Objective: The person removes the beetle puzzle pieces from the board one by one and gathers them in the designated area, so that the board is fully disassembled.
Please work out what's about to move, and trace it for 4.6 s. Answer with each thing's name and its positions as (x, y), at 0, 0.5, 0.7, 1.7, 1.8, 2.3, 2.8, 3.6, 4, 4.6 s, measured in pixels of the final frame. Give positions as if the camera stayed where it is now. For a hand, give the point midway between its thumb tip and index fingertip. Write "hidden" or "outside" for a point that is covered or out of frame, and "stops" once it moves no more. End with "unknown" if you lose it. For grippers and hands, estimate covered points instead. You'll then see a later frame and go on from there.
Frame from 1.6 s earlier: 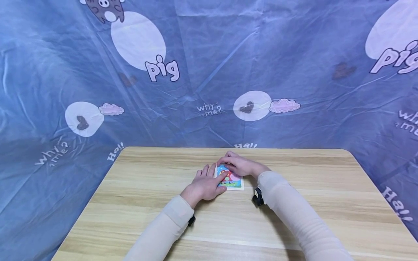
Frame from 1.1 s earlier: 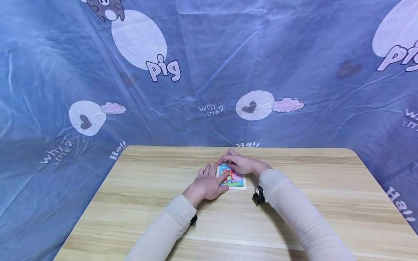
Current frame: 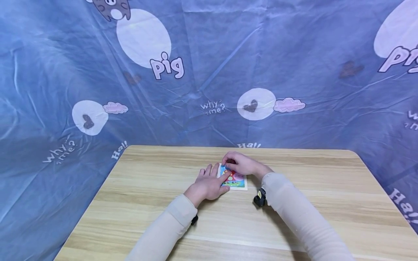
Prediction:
blue corner puzzle piece: (223, 168) (223, 168) (223, 168) (223, 165) (223, 165) (224, 166) (225, 163) (233, 160) (236, 159) (242, 161)
right hand: (228, 166) (228, 167) (227, 167) (227, 164) (227, 164) (229, 164) (229, 161) (238, 159) (242, 157) (248, 159)

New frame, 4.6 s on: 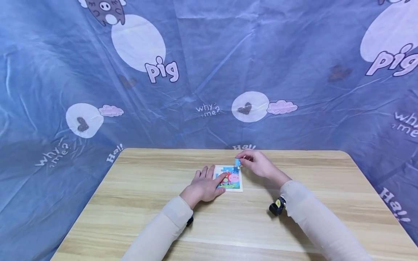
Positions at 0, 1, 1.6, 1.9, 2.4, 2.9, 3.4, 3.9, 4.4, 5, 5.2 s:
blue corner puzzle piece: (237, 162) (246, 163) (250, 164) stops
right hand: (243, 160) (251, 161) (254, 161) (256, 161) (256, 161) (256, 161) (255, 161) (254, 160) (255, 161) (253, 159) (251, 158)

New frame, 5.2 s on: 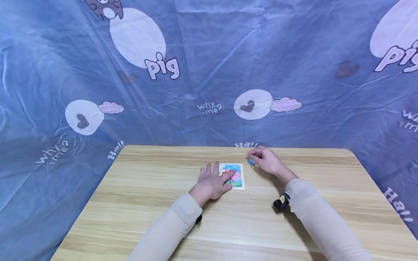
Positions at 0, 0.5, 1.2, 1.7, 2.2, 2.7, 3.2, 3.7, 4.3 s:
right hand: (253, 156) (245, 156) (233, 161) (229, 165) (228, 167) (229, 167) (228, 165) (230, 164) (230, 161)

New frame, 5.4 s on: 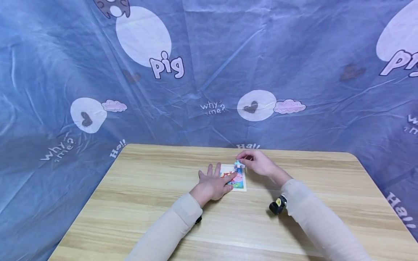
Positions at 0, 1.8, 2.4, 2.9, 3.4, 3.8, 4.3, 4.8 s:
blue and red edge puzzle piece: (238, 165) (261, 164) (264, 164) (263, 163) (262, 161) (262, 161) (262, 165) (261, 165)
right hand: (243, 161) (266, 161) stops

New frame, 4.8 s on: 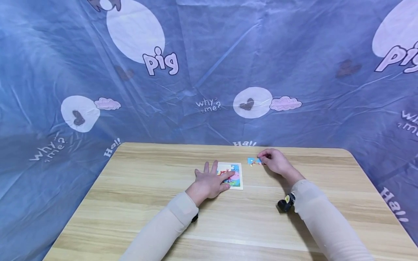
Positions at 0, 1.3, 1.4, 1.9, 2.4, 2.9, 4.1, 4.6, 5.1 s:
right hand: (265, 158) (261, 154) (260, 155) (250, 161) (242, 166) (238, 168) (238, 172) (238, 170) (238, 167)

